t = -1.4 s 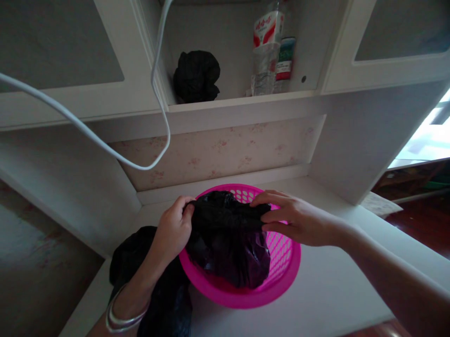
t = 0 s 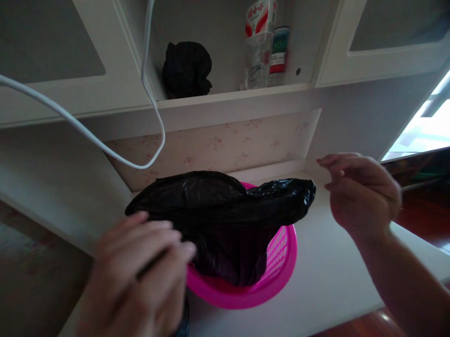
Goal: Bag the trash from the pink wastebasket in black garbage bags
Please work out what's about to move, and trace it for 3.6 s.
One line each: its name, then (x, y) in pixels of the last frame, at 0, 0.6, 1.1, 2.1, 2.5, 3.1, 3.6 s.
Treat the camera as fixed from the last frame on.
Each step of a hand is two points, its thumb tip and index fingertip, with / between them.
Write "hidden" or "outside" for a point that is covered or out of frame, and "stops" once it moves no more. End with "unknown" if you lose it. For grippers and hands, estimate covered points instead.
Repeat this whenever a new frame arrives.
black garbage bag: (225, 220) (221, 227) (242, 252) (232, 263) (233, 257) (235, 257) (239, 257)
left hand: (200, 263)/(224, 250) (203, 241)/(207, 239) (223, 313)/(230, 290) unknown
right hand: (330, 185)/(338, 180) (266, 214)/(235, 211) (305, 324)/(267, 278) (307, 293)/(310, 308) (280, 285)/(274, 276) (306, 246)/(303, 253) (265, 214)/(259, 193)

